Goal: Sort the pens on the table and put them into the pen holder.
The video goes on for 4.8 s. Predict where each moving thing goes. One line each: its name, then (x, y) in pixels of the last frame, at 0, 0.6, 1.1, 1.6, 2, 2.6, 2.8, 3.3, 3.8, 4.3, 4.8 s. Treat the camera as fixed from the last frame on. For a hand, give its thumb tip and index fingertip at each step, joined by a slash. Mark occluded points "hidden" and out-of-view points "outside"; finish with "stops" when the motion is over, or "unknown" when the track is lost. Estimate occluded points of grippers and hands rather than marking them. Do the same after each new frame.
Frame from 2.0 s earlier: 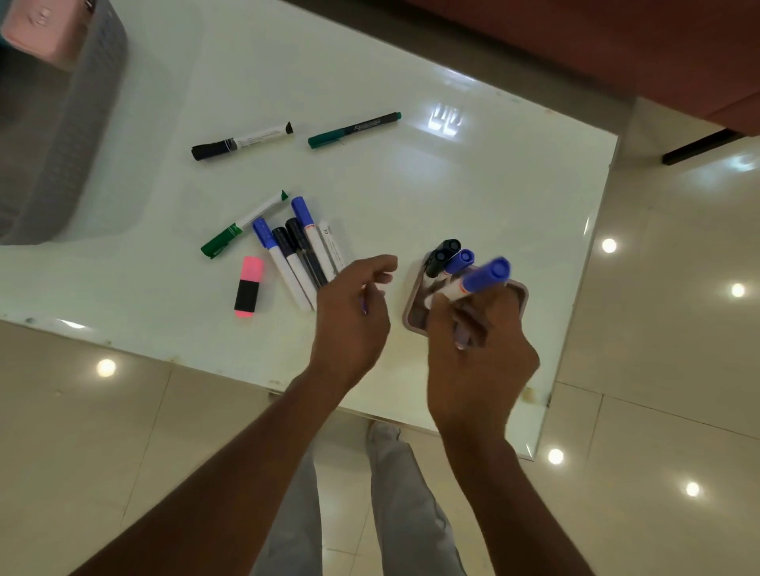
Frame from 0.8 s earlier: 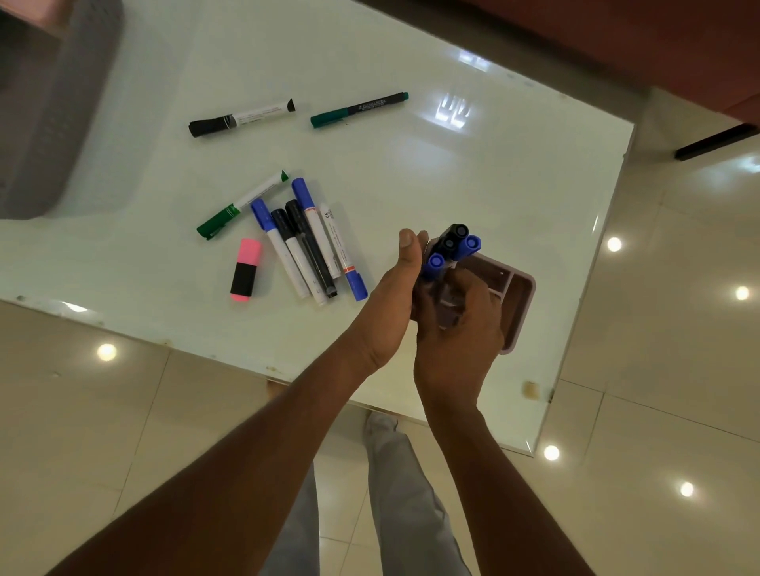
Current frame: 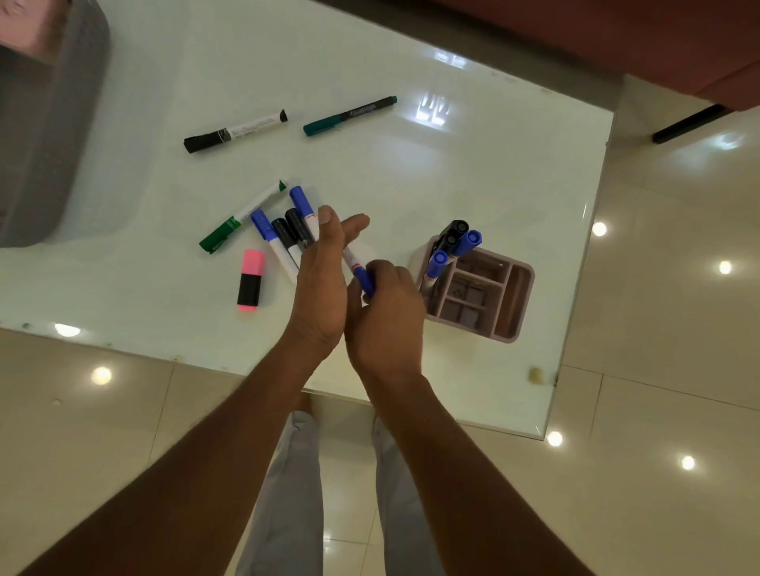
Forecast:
blue-capped white marker: (356, 268) (468, 311) (436, 291) (424, 285) stops
blue-capped white marker: (305, 209) (305, 209) (305, 209) (305, 209) (305, 209) (301, 209) (316, 208) (653, 257) (593, 208) (552, 246) (615, 278)
slim black marker: (298, 227) (298, 227) (298, 227) (298, 227) (298, 227) (280, 226) (289, 214) (655, 274) (594, 235) (537, 271) (520, 272)
left hand: (322, 216)/(367, 213) (408, 242)/(435, 228) (421, 253)/(442, 235) (408, 255)/(426, 236) (311, 240)/(342, 228) (270, 224)/(304, 218) (268, 219)/(294, 206) (451, 283)/(477, 249) (559, 335)/(566, 331) (506, 325)/(508, 321) (480, 323)/(488, 328)
right hand: (357, 280)/(363, 270) (453, 315)/(461, 290) (428, 306)/(432, 277) (420, 323)/(446, 294) (333, 304)/(335, 293) (311, 251)/(316, 238) (321, 244)/(326, 246) (570, 280)/(585, 253) (568, 241)/(562, 216) (536, 272)/(526, 251) (585, 286)/(601, 279)

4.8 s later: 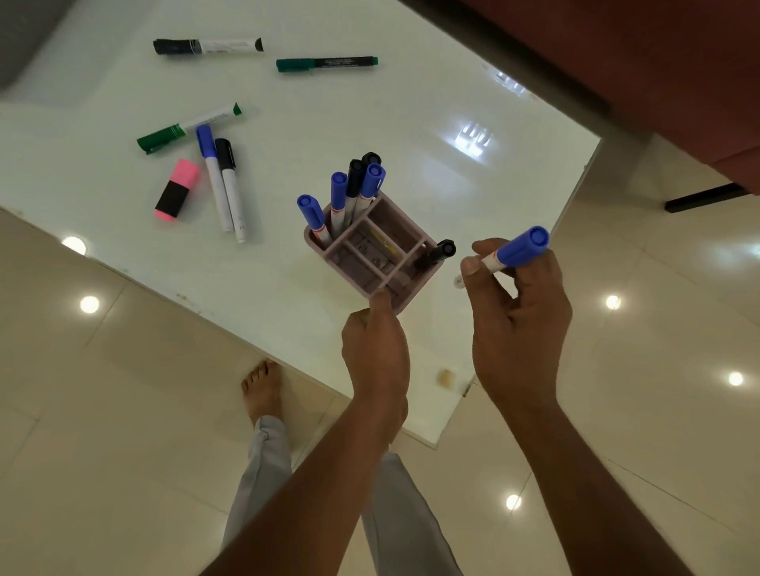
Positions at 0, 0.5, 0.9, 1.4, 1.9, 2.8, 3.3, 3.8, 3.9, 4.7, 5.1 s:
blue-capped white marker: (505, 255) (451, 258) (438, 265) (440, 254) (449, 250) stops
blue-capped white marker: (215, 177) (215, 177) (215, 177) (215, 177) (215, 177) (226, 167) (411, 266) (440, 256) (422, 249) stops
black-capped white marker: (232, 190) (232, 190) (232, 190) (232, 190) (232, 190) (246, 180) (431, 278) (458, 270) (455, 274) (421, 269) (429, 269)
left hand: (379, 288)/(390, 299) (372, 286)/(380, 289) (363, 273)/(370, 268) (359, 274)/(364, 269) (323, 273)/(338, 268) (150, 220)/(164, 232) (291, 287)/(301, 305) (349, 278)/(364, 289) (349, 279)/(363, 290) (348, 276)/(366, 287) (353, 273)/(373, 277)
right hand: (475, 259)/(487, 250) (424, 255)/(445, 244) (433, 261)/(451, 246) (428, 249)/(467, 214) (381, 268)/(395, 270) (220, 194)/(235, 187) (373, 271)/(379, 271) (423, 266)/(433, 273) (419, 267)/(437, 276) (407, 271)/(416, 258) (407, 285)/(435, 262)

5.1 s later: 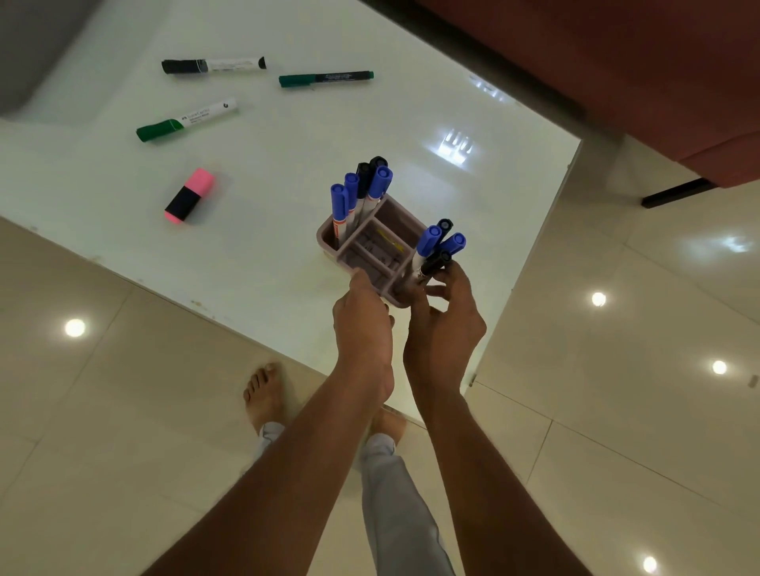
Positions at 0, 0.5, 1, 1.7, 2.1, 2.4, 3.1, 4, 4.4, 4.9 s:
green-capped white marker: (186, 120) (186, 120) (166, 124) (298, 174) (435, 281) (416, 279) stops
black and white whiteboard marker: (214, 65) (214, 65) (214, 65) (214, 65) (214, 65) (214, 65) (214, 65) (171, 65) (330, 208) (422, 281)
left hand: (365, 270)/(383, 274) (257, 237)/(286, 244) (120, 142)/(133, 148) (236, 233)/(261, 249) (351, 278)/(369, 293) (350, 269)/(387, 274) (196, 169)/(257, 210) (192, 160)/(224, 156) (297, 262)/(334, 284) (359, 260)/(394, 281)
right hand: (415, 279)/(440, 257) (294, 248)/(299, 241) (193, 117)/(169, 92) (282, 180)/(295, 162) (425, 289)/(435, 268) (407, 286)/(420, 267) (223, 125)/(225, 98) (186, 84)/(180, 63) (317, 218)/(325, 185) (403, 292)/(420, 273)

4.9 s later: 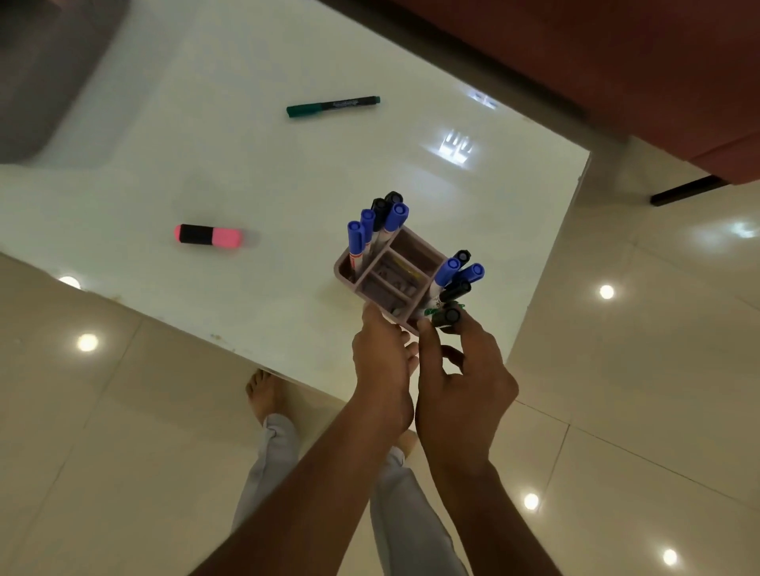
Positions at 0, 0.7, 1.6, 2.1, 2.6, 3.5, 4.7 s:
blue-capped white marker: (470, 274) (470, 274) (470, 274) (472, 274) (457, 290) (454, 283) (454, 283)
blue-capped white marker: (445, 276) (445, 276) (445, 276) (445, 276) (444, 304) (448, 315) (448, 315)
black-capped white marker: (455, 291) (455, 291) (448, 299) (446, 290) (442, 295) (435, 306) (435, 306)
black and white whiteboard marker: (444, 316) (427, 331) stops
slim green and black pen: (332, 106) (332, 106) (332, 106) (332, 106) (332, 106) (332, 106) (306, 72)
left hand: (379, 296)/(412, 311) (404, 299)/(414, 317) (443, 309)/(433, 282) (464, 295)/(438, 258) (455, 303)/(440, 270) (432, 304)/(408, 264) (288, 194)/(318, 192)
right hand: (426, 327)/(442, 308) (439, 328)/(454, 322) (449, 300)/(454, 286) (483, 284)/(484, 259) (468, 299)/(467, 272) (489, 194)/(476, 155) (306, 82)/(309, 67)

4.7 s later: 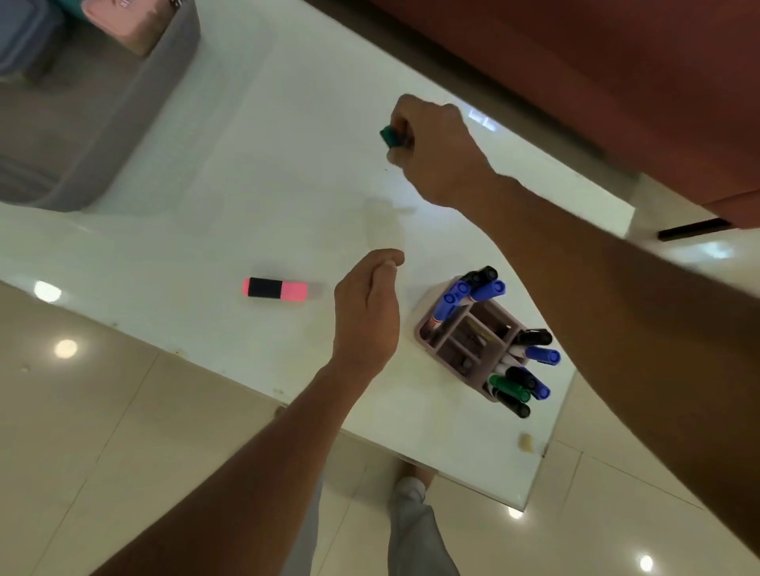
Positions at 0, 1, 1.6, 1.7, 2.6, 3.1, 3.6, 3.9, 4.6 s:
slim green and black pen: (392, 137) (437, 333) (430, 326) stops
pink highlighter: (274, 289) (274, 289) (274, 289) (274, 289) (325, 308) (536, 311) (479, 296) (466, 295) outside
left hand: (382, 265)/(404, 258) (411, 301)/(455, 308) (381, 316)/(406, 317) (358, 313)/(382, 313) (312, 329)/(309, 294) (401, 313)/(414, 307) (399, 276)/(441, 297) stops
right hand: (395, 149)/(399, 135) (433, 339)/(436, 322) (406, 383)/(408, 376) (376, 373)/(372, 365) (332, 313)/(323, 308) (563, 332)/(569, 325) (500, 311)/(508, 308) (492, 311)/(504, 306) (568, 290)/(563, 294)

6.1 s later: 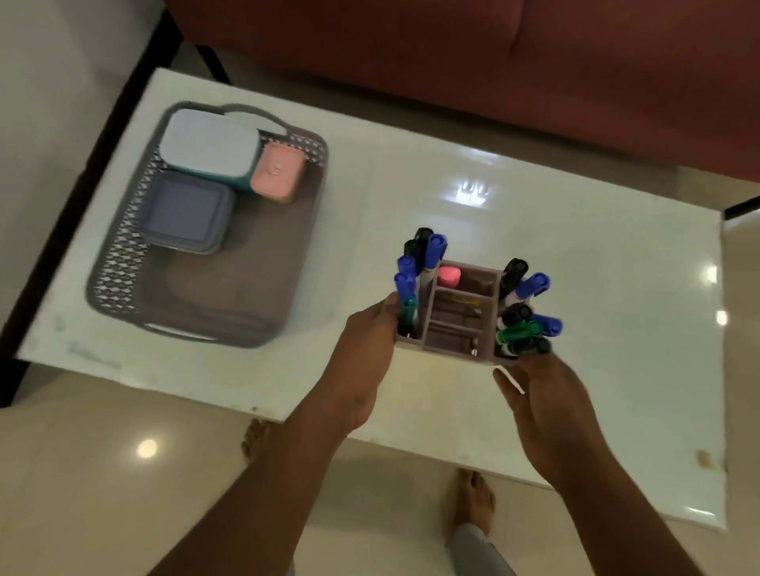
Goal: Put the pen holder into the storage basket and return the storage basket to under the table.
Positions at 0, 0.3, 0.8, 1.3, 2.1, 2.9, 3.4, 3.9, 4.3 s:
pink compartment pen holder: (458, 311) (373, 292) (288, 311) (284, 316) (300, 332) stops
gray storage basket: (211, 226) (211, 226) (211, 226) (211, 226) (247, 227) (226, 294) (169, 569) (214, 508) (272, 366)
left hand: (398, 301)/(432, 317) (172, 230)/(214, 247) (107, 286)/(137, 281) (114, 292)/(149, 279) (131, 228)/(133, 244) (81, 335)/(87, 349) outside (93, 562)/(103, 560) (191, 399)/(188, 409)
right hand: (500, 363)/(487, 350) (334, 327)/(317, 302) (227, 302)/(207, 283) (237, 320)/(226, 292) (270, 264)/(283, 276) (273, 366)/(267, 389) outside outside (300, 424)/(303, 427)

